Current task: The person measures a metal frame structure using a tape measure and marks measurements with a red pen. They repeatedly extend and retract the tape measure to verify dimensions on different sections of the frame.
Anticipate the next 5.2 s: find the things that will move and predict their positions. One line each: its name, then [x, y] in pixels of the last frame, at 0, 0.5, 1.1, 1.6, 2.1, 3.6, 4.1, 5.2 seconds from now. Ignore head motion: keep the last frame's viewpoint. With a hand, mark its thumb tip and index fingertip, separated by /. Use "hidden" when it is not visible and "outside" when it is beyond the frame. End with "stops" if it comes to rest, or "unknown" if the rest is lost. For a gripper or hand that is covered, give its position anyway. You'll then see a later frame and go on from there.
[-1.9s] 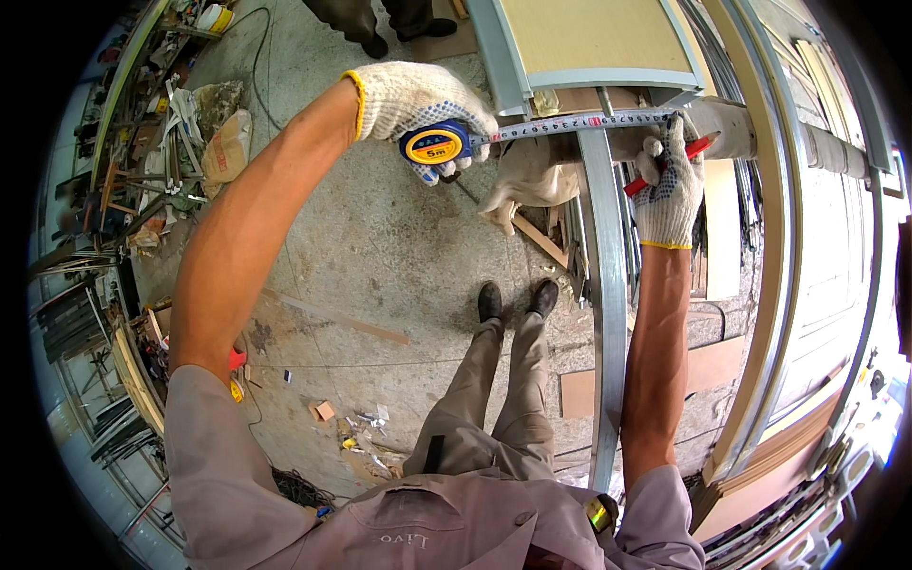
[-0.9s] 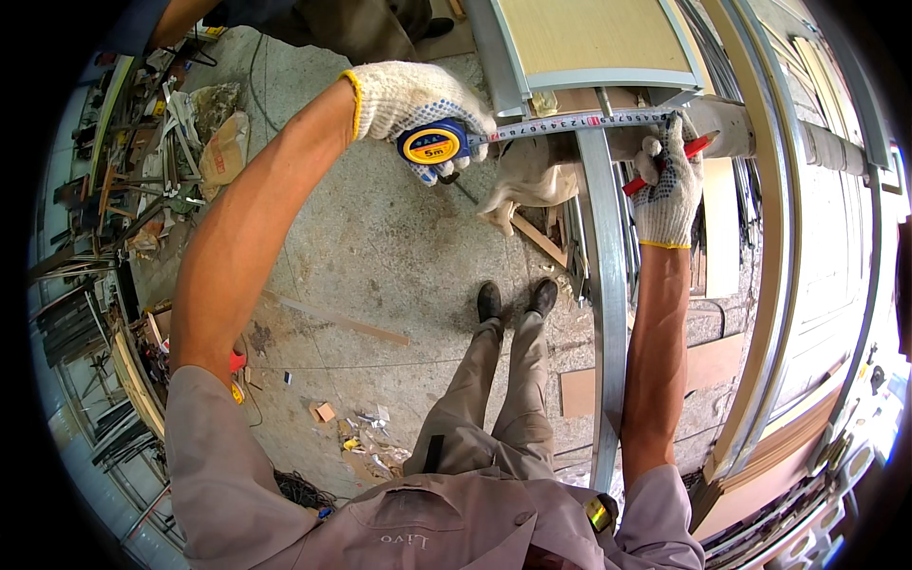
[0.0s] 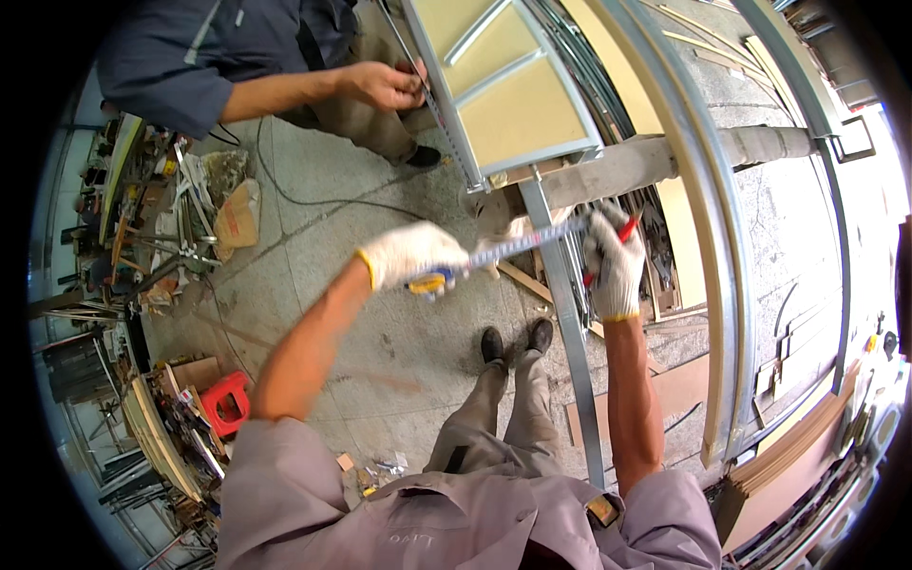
blue and yellow tape measure: [432, 281] [460, 388] [371, 290] [381, 283] [344, 274] [484, 395] [480, 368] [486, 377]
red marking pencil: [616, 245] [571, 292] [550, 55] [525, 30] outside [682, 284] [592, 319] [641, 313]
short aluminium strip: [477, 31] [477, 31] [477, 31] [477, 31] [455, 15] [656, 256] [555, 318] [598, 297]
left hand: [470, 261]/[465, 275] [481, 349]/[493, 364] [384, 248]/[398, 262] [389, 237]/[403, 248] [354, 220]/[372, 233] [520, 351]/[525, 365] [500, 322]/[512, 332] [517, 340]/[514, 350]
right hand: [601, 216]/[601, 206] [535, 293]/[537, 279] [517, 71]/[556, 71] [488, 45]/[538, 44] [448, 15]/[469, 24] [684, 244]/[660, 227] [555, 333]/[558, 315] [621, 300]/[606, 288]

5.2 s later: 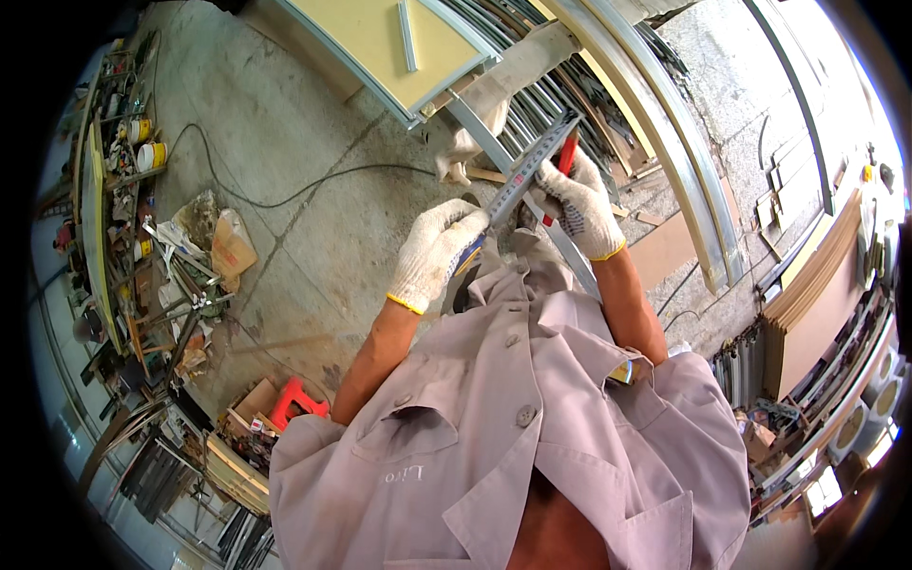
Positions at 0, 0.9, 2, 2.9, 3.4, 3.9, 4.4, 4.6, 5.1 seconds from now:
blue and yellow tape measure: [469, 252] [474, 232] [466, 232] [470, 225] [469, 221] [468, 219] [468, 222] [467, 223] [459, 229]
red marking pencil: [564, 164] [571, 193] [561, 206] [554, 213] [550, 215] [548, 216] [547, 217] [548, 218] [554, 209]
short aluminium strip: [530, 165] [563, 157] [546, 175] [549, 175] [544, 175] [543, 177] [542, 176] [540, 177] [530, 184]
left hand: [481, 218]/[485, 227] [478, 225]/[477, 216] [469, 225]/[469, 222] [471, 222]/[471, 215] [468, 217]/[471, 208] [465, 217]/[474, 208] [468, 217]/[469, 210] [466, 217]/[470, 209] [461, 224]/[465, 220]
right hand: [541, 160]/[531, 156] [583, 154]/[572, 132] [558, 177]/[547, 162] [567, 180]/[559, 160] [567, 180]/[559, 158] [568, 184]/[560, 160] [565, 184]/[558, 162] [565, 183]/[556, 162] [560, 188]/[533, 167]

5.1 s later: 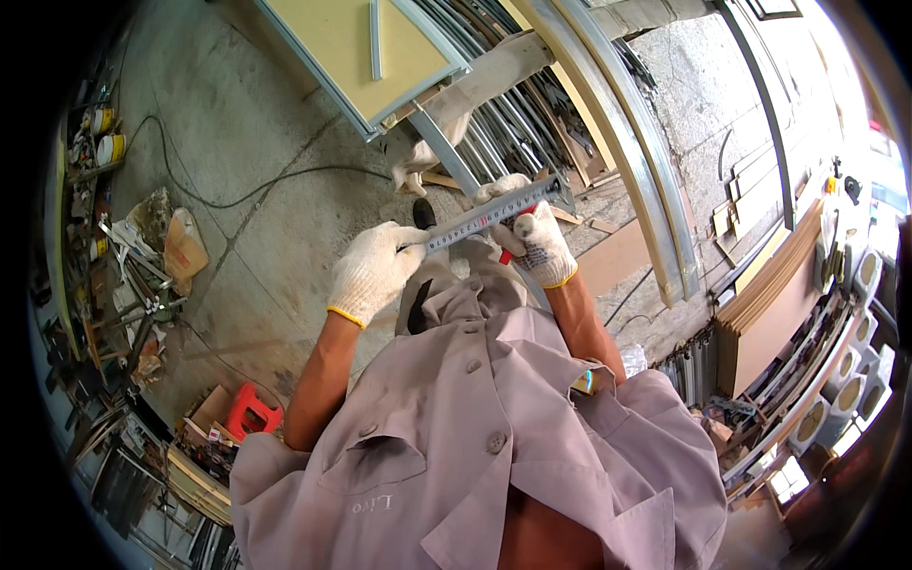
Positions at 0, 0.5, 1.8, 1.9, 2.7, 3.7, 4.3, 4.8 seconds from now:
blue and yellow tape measure: [416, 252] [424, 274] [444, 296] [444, 300] [463, 321] [477, 297] [529, 274] [557, 244]
red marking pencil: [516, 235] [537, 191] [512, 184] [508, 187] [516, 232] [484, 226] [496, 225] [481, 225]
short aluminium strip: [492, 207] [494, 196] [475, 179] [472, 184] [476, 231] [400, 163] [399, 212] [461, 235]
left hand: [419, 247]/[422, 240] [437, 246]/[440, 245] [450, 238]/[478, 253] [448, 241]/[476, 258] [486, 283]/[495, 264] [442, 209]/[446, 196] [462, 272]/[441, 239] [456, 257]/[447, 254]
right hand: [524, 216]/[496, 190] [508, 181]/[495, 174] [454, 214]/[453, 214] [454, 219]/[452, 222] [478, 273]/[474, 247] [451, 239]/[435, 214] [475, 246]/[491, 245] [485, 261]/[487, 248]

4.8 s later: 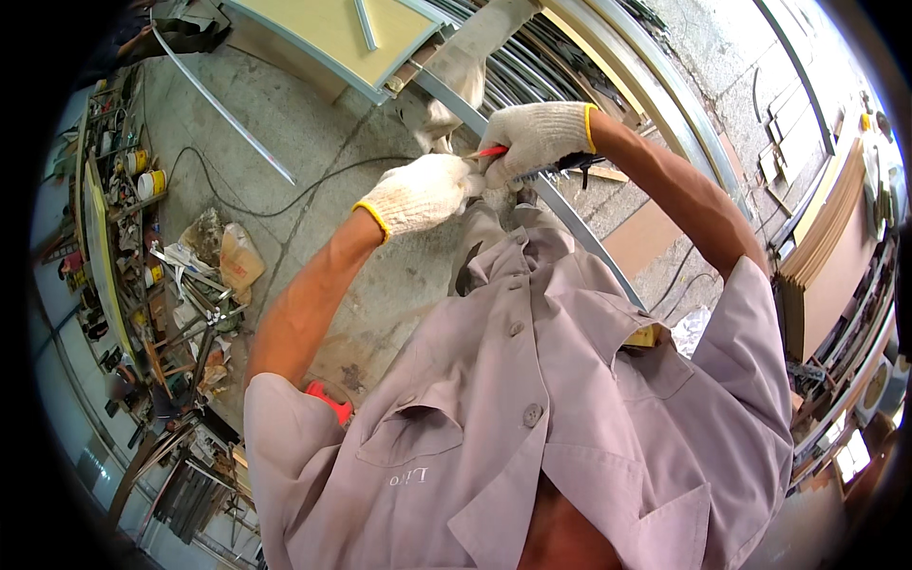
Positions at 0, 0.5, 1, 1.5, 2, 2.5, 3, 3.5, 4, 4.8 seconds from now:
blue and yellow tape measure: [573, 160] [552, 188] [570, 191] [558, 200] [437, 194] outside outside outside outside hidden
red marking pencil: [492, 151] [509, 156] [516, 163] [504, 182] [406, 184] outside outside outside outside hidden
short aluminium strip: [475, 165] [478, 185] [479, 189] [479, 210] [371, 206] outside outside outside outside hidden
long tape measure blade: [221, 110] [221, 110] [221, 110] [221, 110] [221, 110] [221, 110] [221, 110] [221, 110] [221, 110] [355, 55]
left hand: [471, 186]/[466, 189] [459, 193]/[450, 206] [466, 197]/[464, 207] [462, 215]/[452, 222] [348, 206]/[353, 205] outside outside outside outside [334, 28]/[363, 22]
right hand: [501, 185]/[503, 176] [515, 179]/[511, 169] [512, 177]/[518, 173] [505, 195]/[509, 186] [401, 203]/[407, 185] outside outside outside outside [318, 28]/[327, 4]

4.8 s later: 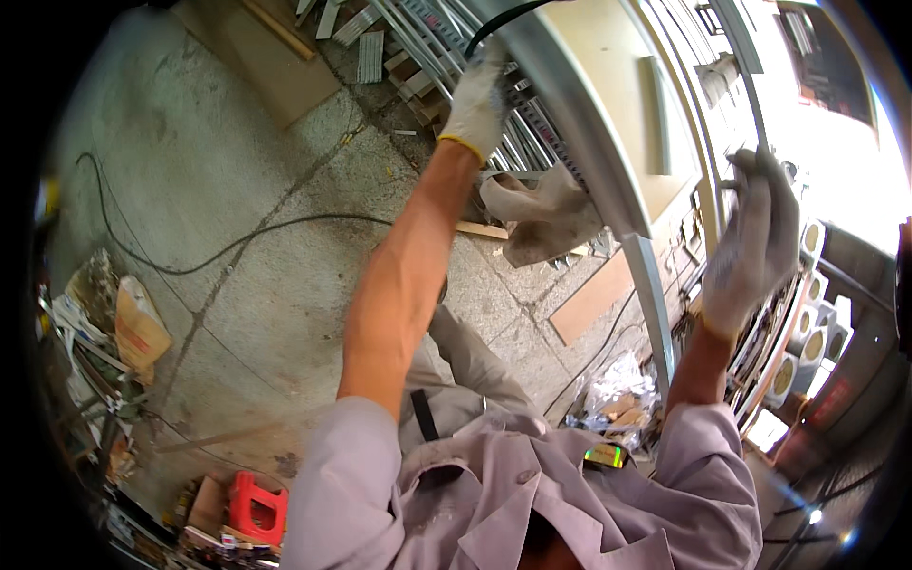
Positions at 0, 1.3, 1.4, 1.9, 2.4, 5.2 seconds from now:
long tape measure blade: [527, 107] [471, 167] [479, 166] [405, 106] [465, 132] [494, 106]
left hand: [494, 38]/[500, 48] [553, 106]/[560, 120] [563, 118]/[568, 132] [593, 147]/[597, 161] [582, 166]/[603, 175] [588, 106]/[598, 118]
right hand: [754, 174]/[755, 138] [602, 234]/[612, 220] [610, 228]/[621, 213] [598, 219]/[615, 208] [583, 196]/[604, 193] [627, 194]/[645, 192]

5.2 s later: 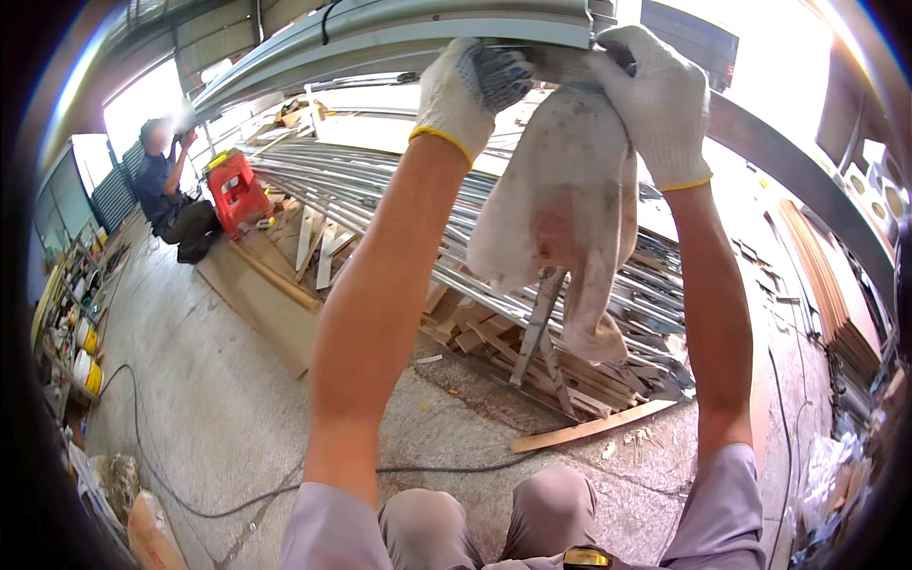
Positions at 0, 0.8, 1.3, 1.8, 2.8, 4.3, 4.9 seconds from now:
long tape measure blade: [370, 68] [349, 66] [357, 66] [368, 63] [402, 55] [318, 69] [309, 71]
left hand: [470, 37]/[493, 41] [471, 27]/[496, 23] [455, 29]/[476, 29] [459, 29]/[485, 29] [471, 46]/[477, 43] [408, 25]/[425, 26] [404, 24]/[425, 28]
right hand: [592, 55]/[605, 42] [616, 47]/[631, 26] [619, 39]/[636, 25] unknown

